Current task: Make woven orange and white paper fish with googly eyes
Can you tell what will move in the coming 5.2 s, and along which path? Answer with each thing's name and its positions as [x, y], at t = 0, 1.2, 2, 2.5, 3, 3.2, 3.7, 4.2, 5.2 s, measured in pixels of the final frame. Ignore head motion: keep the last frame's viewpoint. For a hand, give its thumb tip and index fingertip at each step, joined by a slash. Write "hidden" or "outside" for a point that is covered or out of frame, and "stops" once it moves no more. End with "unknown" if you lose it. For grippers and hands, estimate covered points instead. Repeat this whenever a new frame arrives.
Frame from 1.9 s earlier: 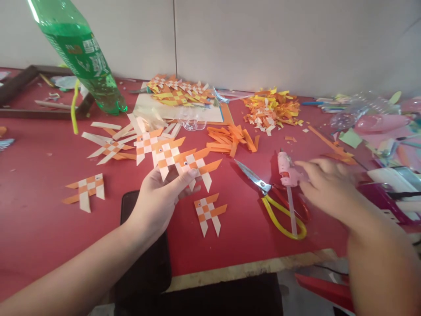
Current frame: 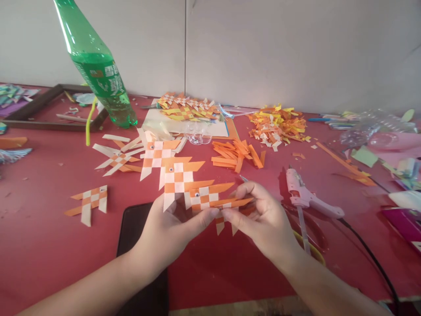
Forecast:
chain of woven orange and white paper fish: [178, 176] [183, 183] [190, 183] [201, 198] stops
single woven orange and white paper fish: [226, 213] [227, 231] [218, 220] [222, 233] stops
small tassel with string loop: hidden hidden hidden hidden hidden [212, 117] [217, 113] [242, 193] [248, 185]
left hand: [220, 207]/[219, 193] [225, 216]/[226, 211] [220, 202]/[212, 194] [202, 204]/[188, 222] [200, 201]/[208, 203] [199, 201]/[211, 205] [200, 200]/[203, 213] [207, 201]/[208, 204] [202, 194]/[201, 190]
right hand: [222, 207]/[236, 202] [225, 217]/[224, 223] [232, 202]/[229, 191] [228, 123]/[225, 126] [195, 119]/[197, 116] [199, 106]/[200, 103] [229, 113]/[227, 114] [250, 181]/[240, 177] [262, 180]/[256, 175]

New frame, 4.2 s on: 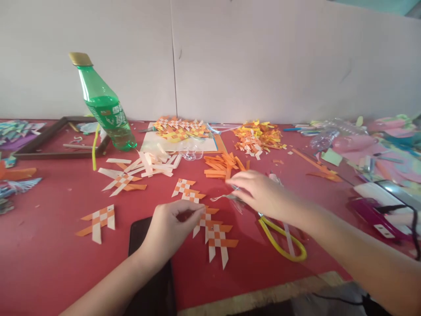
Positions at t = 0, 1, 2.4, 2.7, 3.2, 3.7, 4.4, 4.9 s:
pink hot glue gun: [276, 181] [276, 181] [280, 252] [266, 248] [266, 243] [262, 241] [292, 188] [285, 186]
small tassel with string loop: [232, 199] [236, 192] [230, 197] stops
left hand: [202, 209]/[204, 212] [198, 204]/[197, 200] [222, 262]/[226, 255] [220, 259]/[224, 259] [218, 257]/[223, 261] [216, 257]/[220, 265] [217, 262]/[224, 258] [212, 254]/[221, 240]
right hand: [236, 189]/[228, 185] [246, 187]/[241, 182] [291, 259]/[293, 266] [281, 252]/[291, 259] [279, 250]/[278, 261] [279, 247]/[288, 251] [311, 199]/[301, 186] [282, 185]/[273, 173]

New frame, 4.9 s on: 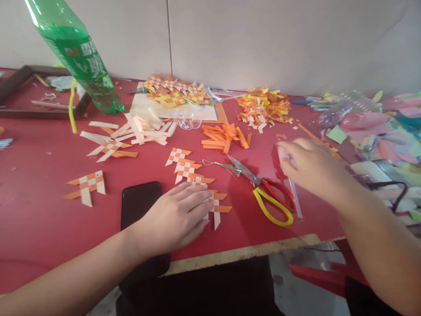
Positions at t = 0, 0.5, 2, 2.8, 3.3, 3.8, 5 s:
pink hot glue gun: [287, 158] [292, 165] stops
small tassel with string loop: [226, 167] [210, 169] [226, 197] [228, 199] [233, 201] [230, 201] [228, 205]
left hand: [205, 218]/[214, 206] [200, 192]/[201, 172] [217, 194]/[218, 200] [226, 195]/[228, 206] [231, 199]/[234, 207] [225, 203]/[229, 206] [209, 205]/[208, 208]
right hand: [282, 158]/[275, 146] [215, 166]/[215, 170] [231, 196]/[227, 200] [235, 204]/[225, 202] [240, 204]/[233, 203] [237, 204]/[233, 204] [222, 205]/[220, 208]

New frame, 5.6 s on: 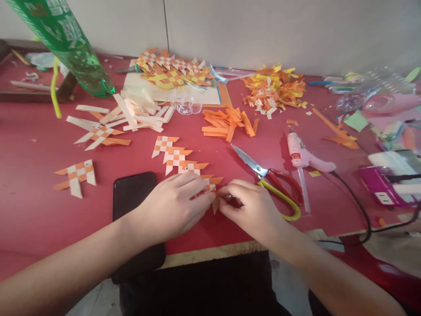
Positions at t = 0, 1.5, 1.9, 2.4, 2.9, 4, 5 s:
right hand: [224, 198]/[219, 202] [227, 195]/[224, 201] [227, 197]/[219, 194] [222, 195]/[220, 200] [222, 195]/[223, 203] [226, 197]/[218, 202] [236, 203]/[226, 197]

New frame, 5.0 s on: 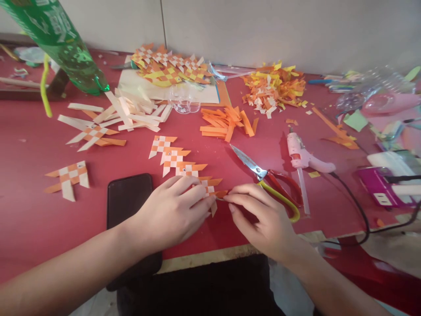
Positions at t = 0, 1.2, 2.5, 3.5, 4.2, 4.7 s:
chain of woven orange and white paper fish: [183, 165] [183, 165] [161, 90] [174, 36] [172, 39] [172, 39]
single woven orange and white paper fish: [209, 188] [209, 188] [203, 141] [202, 49] [199, 45] [199, 45]
small tassel with string loop: [226, 199] [223, 203] [229, 183] hidden hidden hidden
left hand: [209, 206]/[212, 199] [163, 163]/[167, 186] [154, 67]/[144, 88] [163, 39]/[158, 42] [75, 101]/[78, 107] [117, 92]/[113, 90]
right hand: [235, 205]/[224, 199] [226, 203]/[219, 199] [216, 121]/[213, 117] [238, 166]/[230, 163] [232, 172]/[225, 170] [229, 170]/[226, 166]

